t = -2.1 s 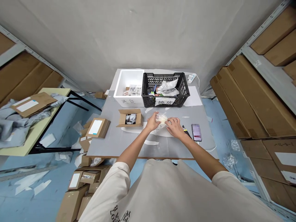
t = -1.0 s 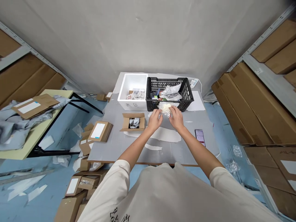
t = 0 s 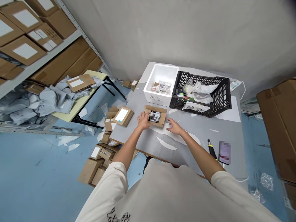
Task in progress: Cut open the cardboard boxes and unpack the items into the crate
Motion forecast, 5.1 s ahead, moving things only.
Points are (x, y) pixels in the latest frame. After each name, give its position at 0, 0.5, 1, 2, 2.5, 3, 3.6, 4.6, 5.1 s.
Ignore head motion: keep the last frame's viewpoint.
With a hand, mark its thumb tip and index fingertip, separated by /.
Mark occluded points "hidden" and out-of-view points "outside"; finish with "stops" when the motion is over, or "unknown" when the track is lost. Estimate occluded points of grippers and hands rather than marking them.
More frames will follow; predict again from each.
small cardboard box with open flaps: (155, 116) (158, 117) (156, 109) (110, 122) stops
small taped cardboard box with a white label: (123, 116) (123, 116) (123, 116) (123, 116) (122, 116) (125, 118) (154, 123) (188, 141) (190, 138)
left hand: (148, 124)/(149, 114) (145, 120)/(142, 113) (134, 118)/(132, 110) (77, 141)/(72, 136) (103, 129)/(103, 123) (116, 127)/(114, 121) (142, 130)/(143, 123) (183, 144)/(181, 134) (187, 133)/(183, 129)
right hand: (167, 129)/(166, 118) (158, 124)/(163, 118) (155, 116)/(159, 112) (94, 123)/(95, 120) (120, 116)/(121, 113) (125, 117)/(128, 112) (157, 127)/(160, 124) (201, 150)/(202, 145) (207, 141)/(207, 138)

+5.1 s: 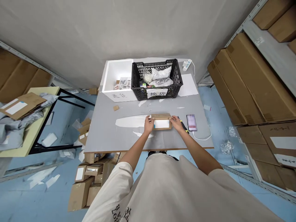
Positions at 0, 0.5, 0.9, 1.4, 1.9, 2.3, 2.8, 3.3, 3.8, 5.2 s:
small taped cardboard box with a white label: (161, 122) (161, 123) (161, 123) (160, 123) (160, 123) (160, 121) (160, 122) (158, 121) (151, 121) (148, 123)
left hand: (153, 119)/(150, 116) (153, 125)/(151, 120) (154, 124)/(151, 118) (152, 126)/(151, 123) (154, 126)/(149, 118) (152, 121)/(149, 118) (152, 123)/(150, 118) (160, 125)/(163, 120) (148, 122)/(146, 116) (143, 124)/(141, 119)
right hand: (170, 119)/(171, 117) (170, 124)/(171, 123) (170, 123)/(171, 120) (169, 124)/(171, 123) (168, 124)/(170, 119) (169, 120)/(170, 120) (169, 121)/(170, 122) (171, 120)/(167, 118) (155, 121)/(158, 118) (159, 125)/(159, 124)

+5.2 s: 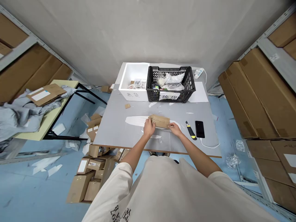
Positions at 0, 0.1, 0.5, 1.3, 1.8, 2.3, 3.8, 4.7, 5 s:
small taped cardboard box with a white label: (160, 122) (159, 122) (169, 124) (174, 124) stops
black and yellow utility knife: (191, 131) (191, 131) (191, 131) (190, 129) (191, 127) (179, 120) (188, 125) (195, 127) (192, 128)
left hand: (154, 123)/(153, 118) (152, 124)/(151, 120) (161, 127)/(161, 122) (166, 127)/(165, 121) (166, 127)/(166, 122) (165, 134)/(170, 128) (166, 134)/(170, 127) (175, 130)/(177, 126) (172, 130)/(175, 126)
right hand: (169, 126)/(169, 125) (168, 126)/(168, 125) (178, 130)/(179, 128) (190, 132)/(193, 130) (191, 130)/(193, 128) (182, 123)/(179, 121) (187, 126)/(188, 127) (197, 129)/(196, 129) (194, 129)/(192, 129)

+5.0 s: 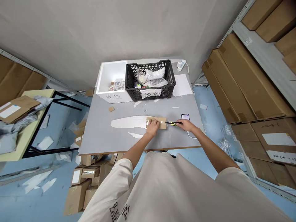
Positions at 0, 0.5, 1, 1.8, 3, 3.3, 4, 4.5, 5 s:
black and yellow utility knife: (175, 123) (169, 123) (169, 124) (167, 126) (169, 126) (168, 126) (174, 120) (163, 118) (159, 119)
left hand: (156, 129)/(159, 124) (153, 129)/(156, 124) (154, 128)/(156, 123) (153, 128)/(156, 123) (154, 122)/(156, 119) (154, 123)/(156, 118) (153, 123)/(156, 117) (152, 128)/(152, 122) (150, 127)/(152, 123)
right hand: (177, 124)/(176, 125) (171, 125)/(170, 126) (171, 126)/(171, 128) (169, 127)/(171, 130) (171, 129)/(168, 125) (169, 128)/(167, 124) (174, 124)/(174, 119) (163, 121)/(163, 117) (159, 122)/(159, 120)

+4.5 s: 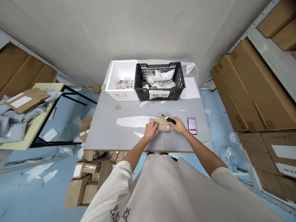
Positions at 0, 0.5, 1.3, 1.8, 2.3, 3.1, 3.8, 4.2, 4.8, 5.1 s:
black and yellow utility knife: (170, 120) (166, 121) (170, 119) (170, 126) (177, 127) (173, 124) (176, 128) stops
right hand: (170, 123)/(170, 119) (166, 124)/(166, 122) (170, 121)/(170, 121) (169, 125)/(169, 126) (178, 130)/(177, 127) (174, 125)/(177, 128) (178, 128)/(179, 133) (177, 129)/(174, 127) (176, 133)/(173, 127) (177, 132)/(175, 126)

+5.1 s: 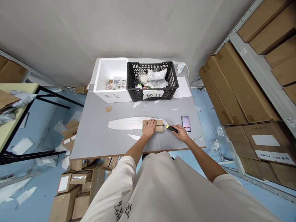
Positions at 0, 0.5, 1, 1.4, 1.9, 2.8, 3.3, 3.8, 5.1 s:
black and yellow utility knife: (172, 128) (176, 123) (175, 122) (174, 123) (174, 123) (175, 126) (175, 126) (175, 126) (170, 118)
left hand: (155, 126)/(158, 120) (155, 126)/(156, 120) (151, 130)/(152, 124) (150, 131)/(151, 125) (149, 132)/(148, 124) (147, 127)/(144, 122) (148, 130)/(145, 123) (149, 129)/(150, 123) (147, 128)/(146, 118)
right hand: (173, 131)/(171, 126) (177, 127)/(177, 123) (175, 127)/(177, 123) (175, 128)/(177, 125) (173, 127)/(173, 123) (164, 127)/(164, 122) (164, 128)/(164, 123) (165, 124)/(165, 122) (174, 122)/(171, 120)

